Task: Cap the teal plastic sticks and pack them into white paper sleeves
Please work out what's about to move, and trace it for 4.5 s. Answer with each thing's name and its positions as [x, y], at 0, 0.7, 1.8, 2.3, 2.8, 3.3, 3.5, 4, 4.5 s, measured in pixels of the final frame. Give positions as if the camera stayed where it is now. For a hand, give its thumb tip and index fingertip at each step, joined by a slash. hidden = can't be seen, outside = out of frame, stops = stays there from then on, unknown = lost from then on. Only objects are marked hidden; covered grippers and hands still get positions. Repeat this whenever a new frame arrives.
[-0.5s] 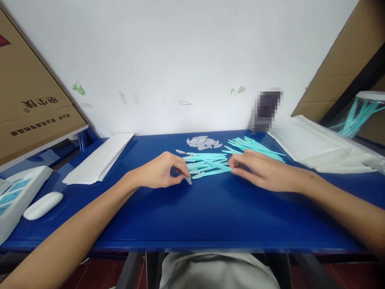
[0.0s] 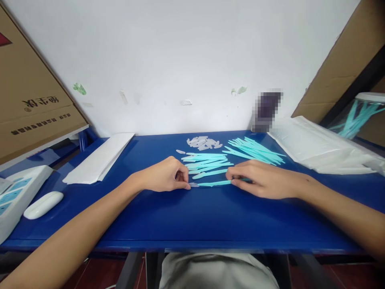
bundle of capped teal sticks: [207, 164] [207, 164] [200, 181] [204, 175] [236, 144] [234, 151] [236, 152] [214, 164] [214, 167]
white paper sleeve: [102, 157] [102, 157] [109, 157] [125, 129] [153, 136] [165, 144] [166, 144] [159, 142] [164, 141]
left hand: [193, 190]/[187, 190] [195, 169]/[192, 168] [129, 148]/[111, 138] [141, 129]/[122, 106] [164, 135]/[152, 110] [172, 145]/[161, 115] [171, 144]/[163, 115] [148, 118]/[168, 128] [161, 127]/[165, 132]
right hand: [234, 182]/[239, 187] [225, 178]/[221, 176] [217, 182]/[213, 178] [209, 181]/[216, 182] [215, 152]/[227, 161] [216, 154]/[226, 165] [217, 153]/[228, 164] [208, 173]/[219, 177] [220, 168]/[223, 169]

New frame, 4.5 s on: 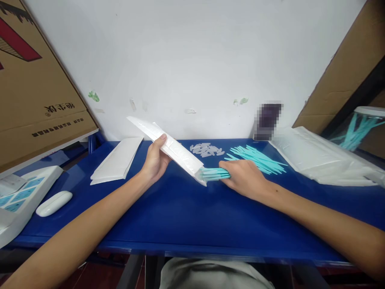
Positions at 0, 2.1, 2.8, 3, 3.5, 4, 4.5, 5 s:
white paper sleeve: [171, 148] hidden [313, 145] stops
bunch of teal sticks: hidden hidden hidden [255, 153] [254, 154] [219, 178] [218, 186] [222, 189]
left hand: [168, 134]/[171, 138] [179, 146]/[181, 154] [165, 147]/[166, 150] [173, 153]/[174, 158] [175, 155]/[175, 160] [181, 157]/[181, 161] [195, 170]/[184, 178] [212, 198]/[216, 191]

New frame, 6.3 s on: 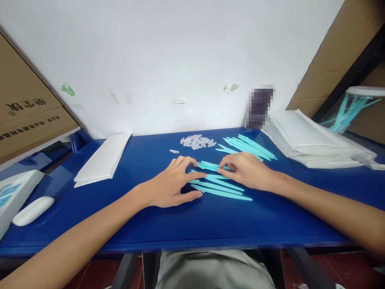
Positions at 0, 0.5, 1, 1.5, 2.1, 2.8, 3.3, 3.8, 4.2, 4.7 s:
bunch of teal sticks: [218, 185] [218, 183] [217, 183] [216, 182] [209, 182] [208, 182] [211, 182] stops
left hand: [200, 195]/[209, 177] [197, 189]/[203, 173] [196, 187]/[203, 175] [194, 180]/[201, 167] [185, 167]/[180, 173] [190, 172]/[198, 165] [191, 176]/[200, 166] [192, 174]/[199, 164] [192, 175]/[200, 161] [182, 159]/[186, 152]
right hand: [219, 170]/[221, 172] [216, 175]/[222, 174] [219, 173]/[216, 174] [217, 176]/[211, 175] [219, 195]/[212, 190] [218, 181]/[210, 180] [218, 176]/[213, 175] [221, 165]/[218, 166] [224, 156]/[221, 155] [231, 157]/[229, 159]

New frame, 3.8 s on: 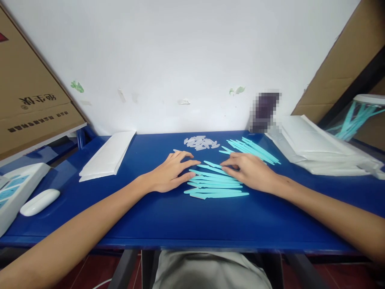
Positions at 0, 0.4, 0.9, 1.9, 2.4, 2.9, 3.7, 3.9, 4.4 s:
small bunch of teal sticks: hidden hidden [229, 157] [218, 167] [218, 164] [218, 164] [213, 163] stops
clear plastic cap: [177, 150] [177, 150] [179, 153] [183, 158] [184, 156] hidden hidden hidden hidden
left hand: [195, 175]/[202, 165] [195, 175]/[203, 162] [185, 159]/[189, 152] [182, 158]/[186, 158] [183, 159]/[187, 154] [186, 161]/[191, 156] stops
right hand: [223, 167]/[220, 168] [227, 158]/[223, 157] [234, 159]/[232, 161] [225, 174]/[229, 179] [225, 163]/[227, 167] [224, 162]/[226, 165] [216, 168]/[218, 163] [215, 173]/[217, 164] [213, 182]/[215, 168]

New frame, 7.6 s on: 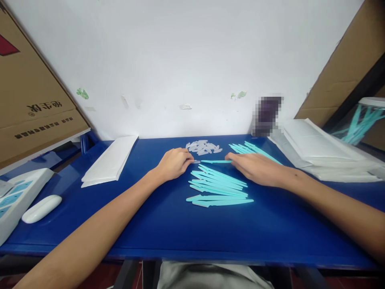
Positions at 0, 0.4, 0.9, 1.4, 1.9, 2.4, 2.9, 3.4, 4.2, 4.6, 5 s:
clear plastic cap: [196, 161] [197, 161] [209, 163] [206, 163] [206, 163] hidden hidden hidden hidden hidden hidden
clear plastic cap: hidden hidden hidden [193, 150] [201, 157] [200, 159] [194, 165] [196, 166] [198, 165] [199, 166] [202, 166]
teal plastic stick: hidden hidden hidden [217, 173] [223, 173] [221, 166] stops
left hand: [193, 160]/[193, 164] [195, 160]/[196, 164] [201, 167]/[209, 166] [191, 153]/[195, 153] [197, 158]/[199, 156] [196, 159]/[194, 159] [188, 165]/[188, 166] [192, 165]/[190, 167] [193, 165]/[192, 168] [195, 165]/[194, 168] [192, 159]/[195, 155]
right hand: [233, 166]/[232, 168] [231, 164]/[226, 164] [226, 164]/[227, 166] [225, 175]/[227, 176] [235, 177]/[239, 179] [230, 168]/[233, 171] [234, 169]/[235, 172] [232, 167]/[234, 171] [234, 165]/[236, 169] [231, 165]/[232, 168] [228, 169]/[232, 172]

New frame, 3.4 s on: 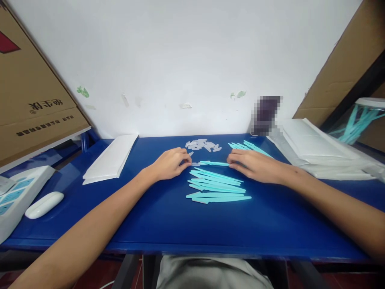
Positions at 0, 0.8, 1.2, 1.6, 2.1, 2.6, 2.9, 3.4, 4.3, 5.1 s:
clear plastic cap: hidden hidden hidden [190, 154] [188, 161] [193, 166] [194, 165] [196, 165] [203, 163] hidden
teal plastic stick: hidden hidden hidden [216, 172] [218, 172] [222, 166] [223, 162] [221, 163] stops
clear plastic cap: hidden hidden hidden hidden hidden hidden hidden hidden [191, 150] [188, 159]
left hand: [191, 163]/[190, 166] [192, 163]/[191, 166] [194, 163]/[194, 166] [191, 157]/[194, 154] [184, 162]/[188, 162] [190, 166]/[190, 169] [190, 166]/[192, 167] [193, 163]/[193, 166] [195, 152]/[189, 161] [186, 160]/[185, 161]
right hand: [231, 165]/[233, 169] [232, 163]/[234, 167] [230, 164]/[230, 167] [227, 168]/[230, 170] [225, 176]/[231, 181] [234, 164]/[238, 169] [236, 160]/[231, 163] [233, 164]/[226, 164] [223, 168]/[228, 170] [224, 170]/[224, 167]

